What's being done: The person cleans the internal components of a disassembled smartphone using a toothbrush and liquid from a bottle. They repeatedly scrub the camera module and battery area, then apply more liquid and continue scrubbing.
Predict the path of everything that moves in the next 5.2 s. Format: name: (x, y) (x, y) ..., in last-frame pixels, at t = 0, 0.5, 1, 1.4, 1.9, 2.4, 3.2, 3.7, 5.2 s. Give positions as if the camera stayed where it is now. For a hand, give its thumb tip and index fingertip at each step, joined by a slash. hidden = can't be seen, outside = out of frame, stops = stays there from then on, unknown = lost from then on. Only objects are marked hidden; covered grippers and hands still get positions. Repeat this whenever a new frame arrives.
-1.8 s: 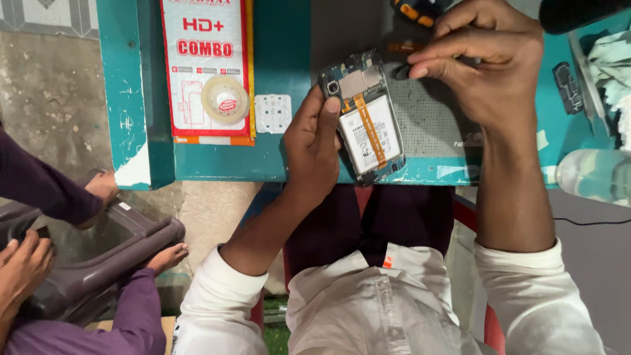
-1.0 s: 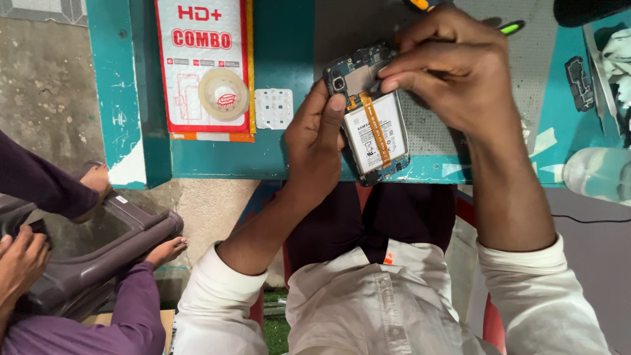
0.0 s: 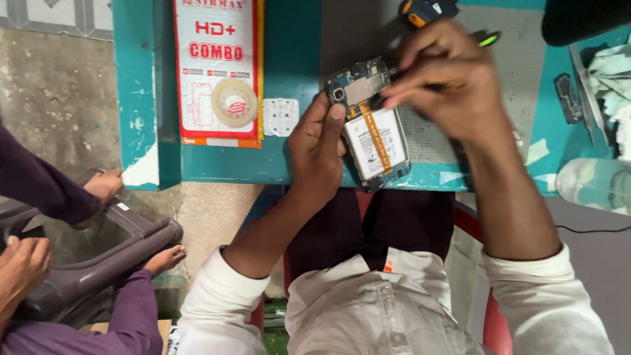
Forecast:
green and black toothbrush: (471, 48) (471, 48) (441, 24) (431, 24) (430, 24) (429, 25) (411, 45) (413, 37) (404, 50)
left hand: (338, 109)/(354, 88) (338, 105)/(358, 87) (335, 104)/(352, 80) (330, 106)/(347, 86) (332, 107)/(348, 86) (332, 105)/(348, 86) (329, 103)/(344, 84) (329, 101)/(343, 82) (328, 106)/(342, 84)
right hand: (382, 105)/(387, 87) (380, 107)/(384, 87) (360, 113)/(360, 84) (354, 108)/(354, 86) (347, 116)/(348, 99) (350, 103)/(352, 87) (363, 99)/(362, 93) (348, 105)/(349, 93) (352, 111)/(351, 81)

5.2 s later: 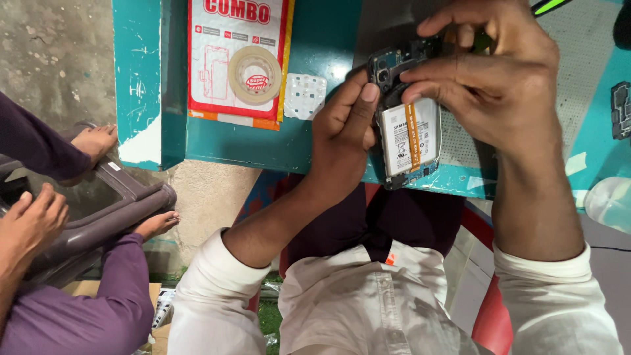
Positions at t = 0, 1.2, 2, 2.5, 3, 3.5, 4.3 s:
green and black toothbrush: (481, 41) (474, 50) (472, 57) (477, 57) (537, 28) (480, 52) (476, 56)
right hand: (400, 101)/(410, 67) (385, 105)/(394, 86) (377, 107)/(389, 92) (386, 116)/(395, 98) (441, 84)/(457, 60) (392, 111)/(404, 81) (398, 116)/(406, 85)

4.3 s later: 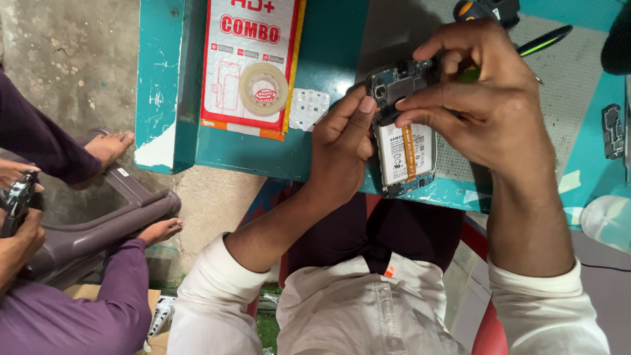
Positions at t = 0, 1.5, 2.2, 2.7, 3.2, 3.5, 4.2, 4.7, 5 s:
green and black toothbrush: (470, 74) (472, 90) (474, 87) (472, 87) (475, 69) (480, 71) (482, 80) (486, 81) (480, 83)
left hand: (367, 103)/(384, 83) (359, 99)/(385, 82) stops
right hand: (398, 127)/(406, 99) (399, 117)/(397, 96) (412, 109)/(406, 91) (410, 106)/(399, 104) (413, 90)/(405, 81) (414, 87)/(399, 85) (424, 84)/(406, 78) (416, 88)/(408, 81) (412, 107)/(402, 100)

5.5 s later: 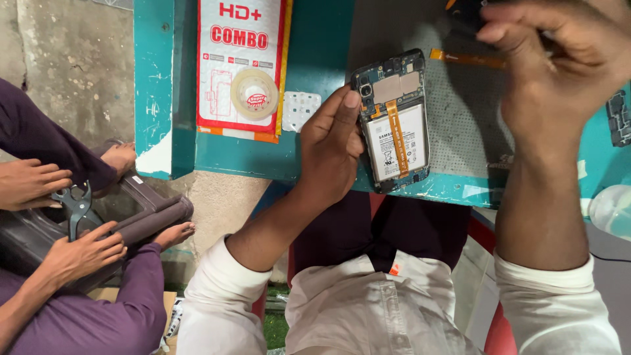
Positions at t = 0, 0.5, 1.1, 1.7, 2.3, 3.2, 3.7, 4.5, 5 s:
left hand: (349, 98)/(372, 86) (368, 114)/(375, 84) (366, 113)/(375, 87) (369, 112)/(376, 85) (371, 119)/(375, 88) (362, 117)/(371, 90) (366, 121)/(372, 93) (374, 126)/(373, 94) (373, 123)/(372, 92)
right hand: (491, 29)/(491, 23) (531, 17)/(519, 7) (524, 9)/(515, 4) (522, 17)/(509, 8) (519, 22)/(509, 11) (520, 20)/(511, 8) (511, 3)/outside (513, 18)/(508, 9) (520, 30)/(508, 16)

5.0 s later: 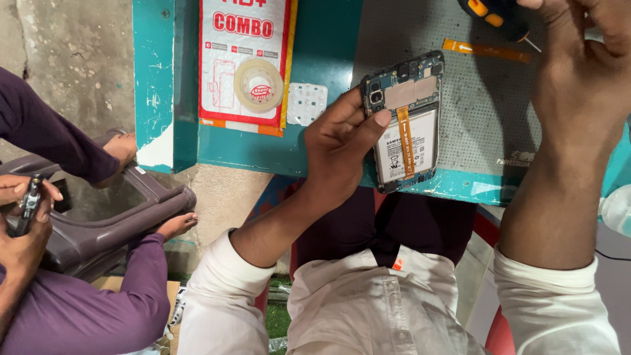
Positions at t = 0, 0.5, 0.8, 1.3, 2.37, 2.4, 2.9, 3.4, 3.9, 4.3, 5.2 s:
green and black toothbrush: hidden hidden hidden (509, 118) (535, 71) (525, 76) (510, 71) (519, 68) (543, 66) (532, 66) (542, 59)
left hand: (382, 119)/(382, 87) (380, 121)/(382, 88) (378, 120)/(381, 89) (361, 102)/(376, 80) (356, 99)/(374, 79) (356, 99)/(374, 79) (357, 99)/(375, 78) (358, 98)/(376, 76) (356, 99)/(379, 76) (383, 112)/(382, 76) (383, 113)/(385, 78)
right hand: (543, 22)/(531, 7) (545, 26)/(531, 15) (498, 63)/(492, 43) (516, 64)/(523, 44) (464, 86)/(461, 70) (449, 92)/(443, 78) (429, 102)/(413, 96) (428, 98)/(419, 90) (444, 87)/(448, 71) (443, 91)/(443, 75) (436, 94)/(436, 82)

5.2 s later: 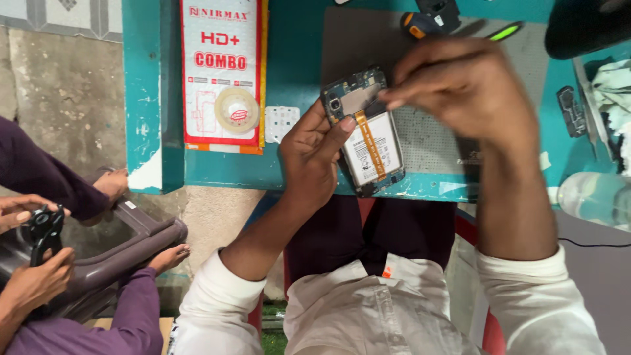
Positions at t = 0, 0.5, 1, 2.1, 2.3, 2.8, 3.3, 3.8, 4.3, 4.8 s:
green and black toothbrush: (452, 63) (504, 51) (452, 120) stops
right hand: (395, 101)/(391, 90) (432, 73)/(432, 63) (440, 54)/(439, 37) (366, 85)/(356, 80) (368, 83)/(356, 79) (413, 73)/(418, 78) (440, 72)/(437, 54) (437, 73)/(439, 62) (405, 79)/(413, 66) (418, 75)/(426, 68)

